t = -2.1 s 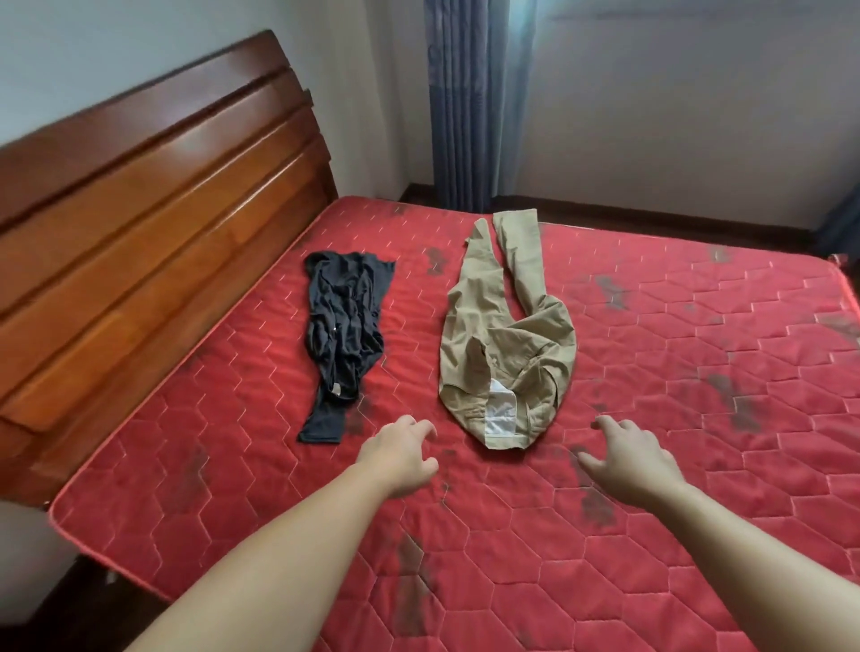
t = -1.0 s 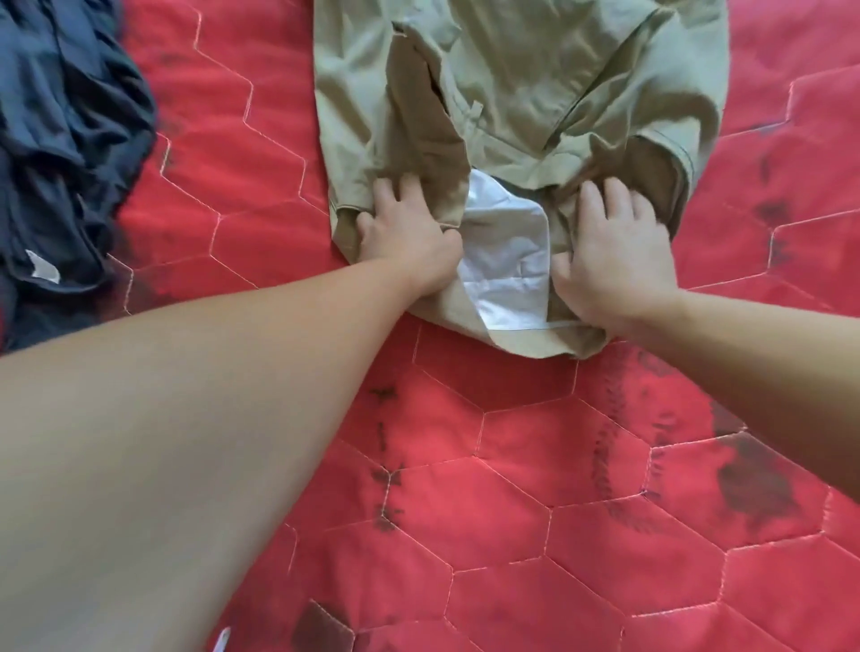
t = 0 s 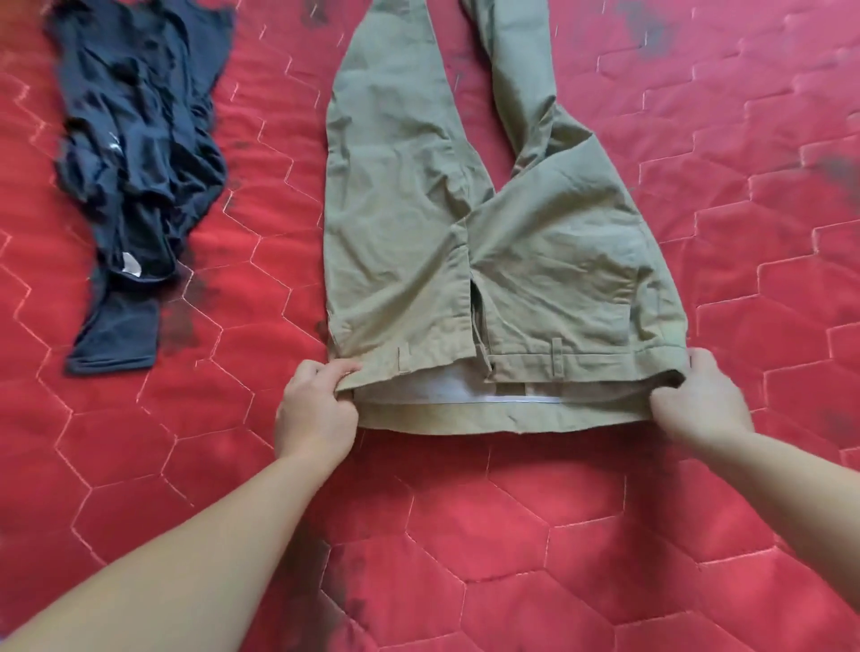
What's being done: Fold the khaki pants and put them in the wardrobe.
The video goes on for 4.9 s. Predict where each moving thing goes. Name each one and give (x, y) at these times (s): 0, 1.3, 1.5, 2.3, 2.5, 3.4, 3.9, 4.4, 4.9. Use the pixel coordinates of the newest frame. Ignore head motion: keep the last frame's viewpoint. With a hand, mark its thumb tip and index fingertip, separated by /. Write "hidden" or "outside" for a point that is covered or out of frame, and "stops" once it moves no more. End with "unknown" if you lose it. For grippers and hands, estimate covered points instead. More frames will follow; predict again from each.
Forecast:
khaki pants: (477, 222) (485, 281) (484, 307) (480, 389) (503, 356) (500, 348) (506, 326) (496, 324) (505, 309)
left hand: (333, 398)/(359, 361) (450, 432)/(464, 414) (461, 472)/(466, 458) (538, 613)/(501, 573) (553, 363)/(546, 338) (498, 278)/(487, 313) (526, 230)/(527, 248) (504, 255)/(514, 257) (504, 247)/(498, 254)
right hand: (665, 389)/(678, 367) (568, 429)/(569, 427) (560, 481)/(564, 479) (611, 429)/(621, 419) (595, 411)/(605, 411) (645, 307)/(640, 331) (638, 276)/(629, 312) (571, 212)/(583, 226) (603, 189)/(618, 204)

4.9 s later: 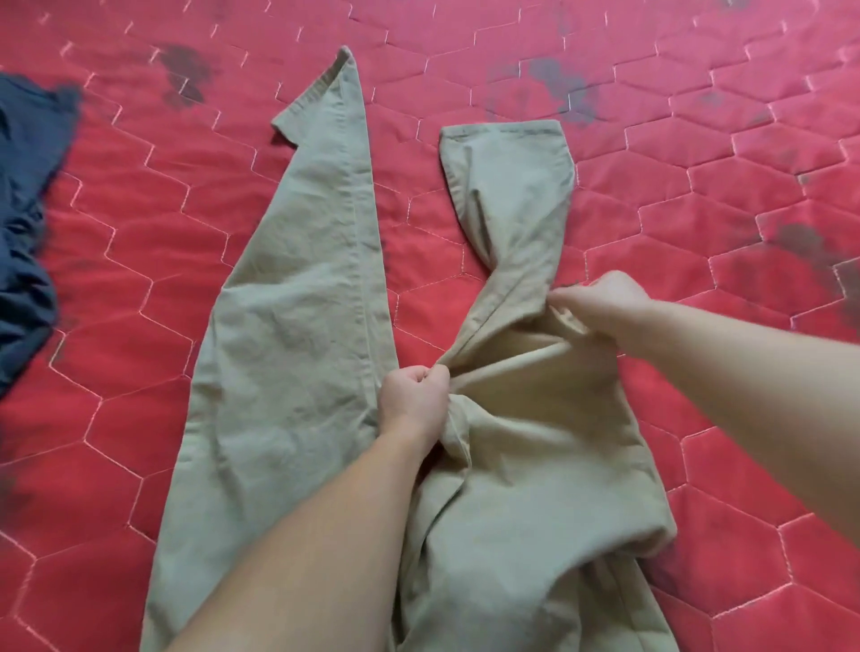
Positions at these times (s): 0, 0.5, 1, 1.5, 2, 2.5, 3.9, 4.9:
khaki pants: (443, 464) (440, 451) (445, 446) (450, 448) (454, 428) (460, 445) (479, 333) (399, 510)
left hand: (434, 376)/(424, 399) (437, 372)/(438, 405) (437, 375)/(433, 403) (437, 374)/(432, 404) (446, 360)/(425, 395) (451, 317)/(442, 348) (410, 336)/(407, 287) (204, 430)/(196, 388)
right hand: (546, 295)/(566, 308) (495, 265)/(509, 250) (559, 237)/(570, 242) (628, 268)/(630, 287) (612, 182)/(625, 182) (463, 288)/(483, 241) (547, 121)/(560, 130) (322, 375)/(350, 381)

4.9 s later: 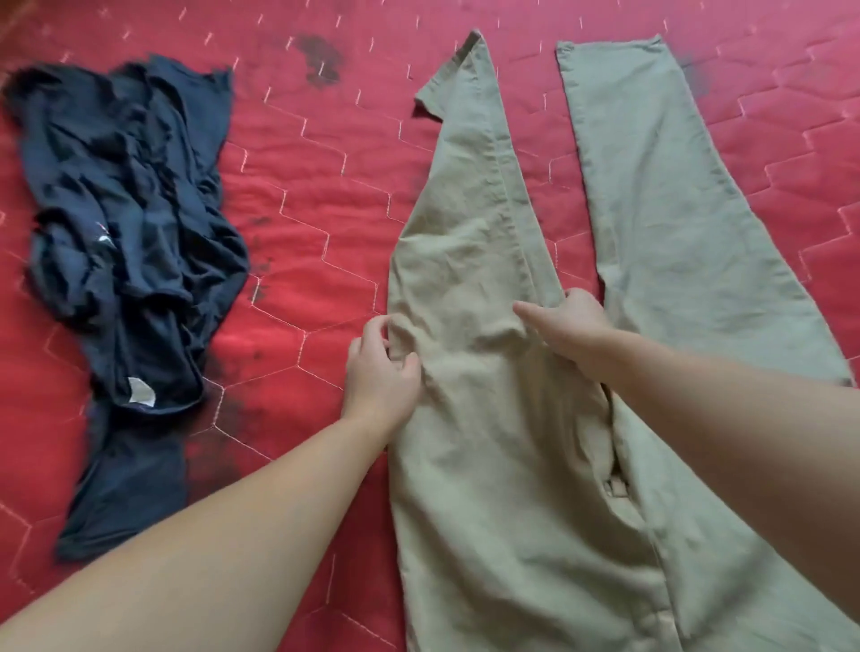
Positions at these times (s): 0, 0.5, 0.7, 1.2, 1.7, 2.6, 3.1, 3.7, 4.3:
khaki pants: (605, 417) (605, 440) (601, 424) (606, 448) (599, 462) (570, 425) (516, 339) (525, 362) (593, 464)
left hand: (410, 354)/(393, 321) (442, 295)/(437, 310) (483, 381)/(485, 378) (468, 377)/(465, 344) (437, 301)/(490, 330) (371, 278)/(362, 247) (356, 279)/(357, 257) (356, 284)/(357, 256) (428, 406)/(420, 357)
right hand: (515, 304)/(529, 314) (546, 422)/(528, 429) (512, 286)/(517, 337) (499, 332)/(523, 321) (514, 354)/(526, 351) (435, 308)/(446, 255) (421, 207)/(435, 170) (382, 212)/(391, 175) (420, 438)/(428, 381)

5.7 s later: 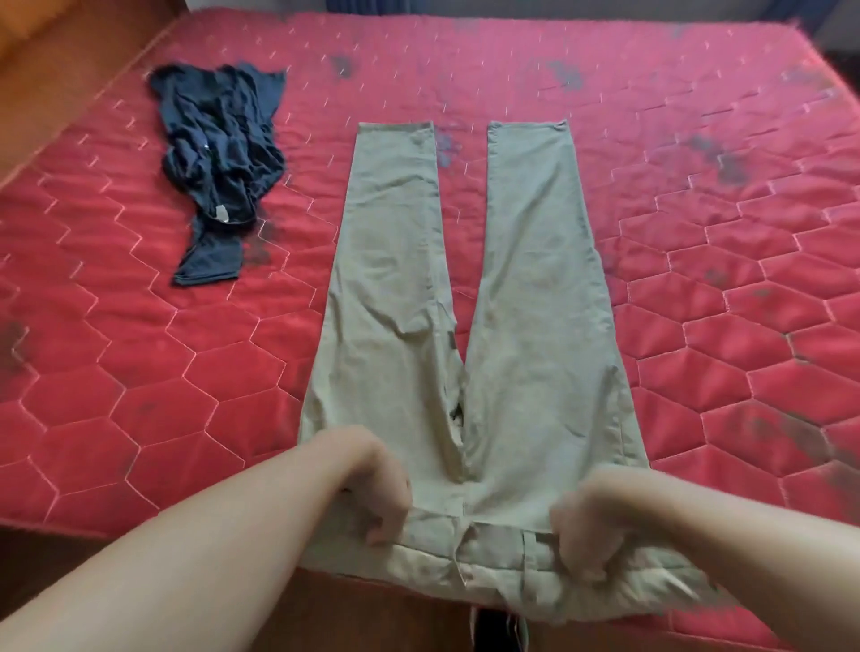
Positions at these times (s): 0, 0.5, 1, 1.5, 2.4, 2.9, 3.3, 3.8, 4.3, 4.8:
khaki pants: (464, 376) (472, 349) (470, 325) (448, 306) (429, 270) (462, 334) (485, 337) (495, 353) (497, 380) (497, 380)
left hand: (367, 536)/(378, 534) (387, 316)/(411, 309) (450, 302)/(451, 284) (391, 258)/(388, 237) (372, 225)/(372, 206) (357, 257)/(357, 243) (359, 310)/(343, 318) (332, 395)/(315, 360) (494, 319)/(489, 293) (509, 218)/(499, 197)
right hand: (593, 572)/(592, 565) (529, 324)/(538, 323) (481, 278)/(477, 267) (436, 270)/(451, 269) (402, 121)/(401, 118) (436, 260)/(427, 256) (437, 350)/(427, 344) (418, 437)/(416, 425) (530, 336)/(530, 308) (547, 249)/(547, 233)

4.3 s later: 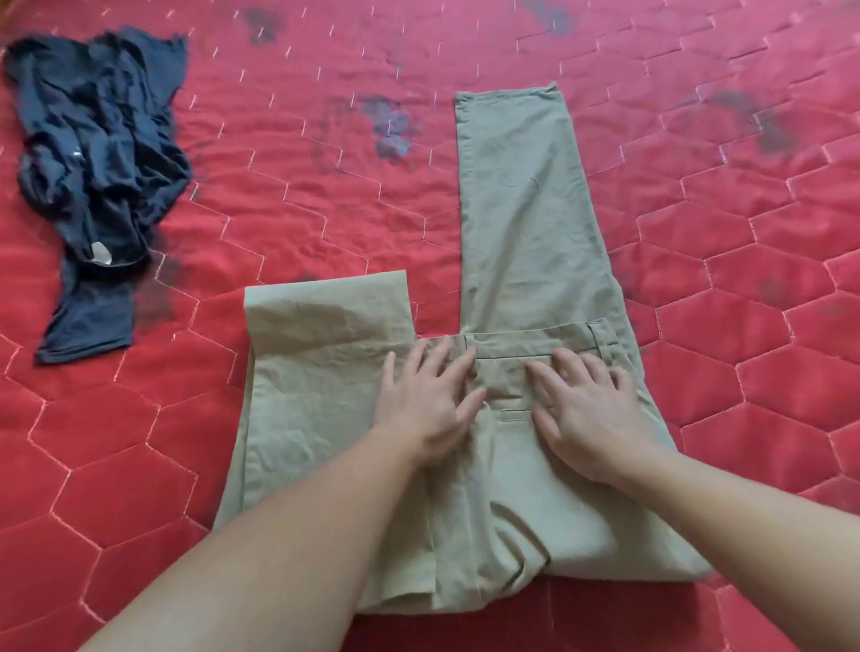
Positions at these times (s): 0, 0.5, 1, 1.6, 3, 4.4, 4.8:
khaki pants: (484, 417) (484, 417) (530, 339) (498, 389) (451, 400) (439, 400) (442, 398)
left hand: (481, 386)/(471, 342) (491, 225)/(475, 194) (475, 197)/(467, 172) (456, 221)/(426, 205) (531, 545)/(521, 522) (524, 527)/(501, 512) (535, 545)/(512, 555)
right hand: (532, 404)/(529, 359) (544, 269)/(541, 241) (528, 139)/(556, 112) (505, 194)/(504, 187) (661, 525)/(624, 483) (671, 519)/(687, 519) (669, 521)/(694, 539)

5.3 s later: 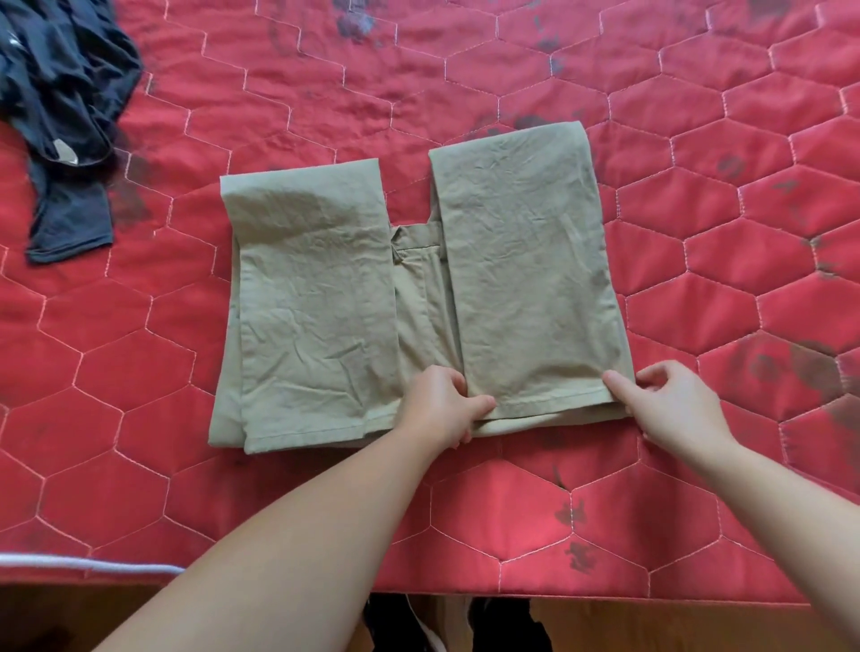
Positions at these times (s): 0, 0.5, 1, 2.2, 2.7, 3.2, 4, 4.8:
khaki pants: (430, 302) (429, 305) (441, 307) (437, 326) (432, 328) (425, 327) (417, 325) (424, 325)
left hand: (493, 400)/(471, 410) (481, 403)/(483, 400) (443, 219)/(418, 181) (491, 261)/(461, 265) (399, 263)/(408, 256) (297, 200)/(309, 159) (273, 282)/(295, 246) (294, 264)/(286, 241)
right hand: (604, 373)/(630, 381) (597, 374)/(620, 373) (557, 196)/(570, 178) (538, 224)/(562, 218) (461, 232)/(473, 236) (359, 200)/(361, 181) (363, 279)/(366, 247) (310, 334)/(315, 276)

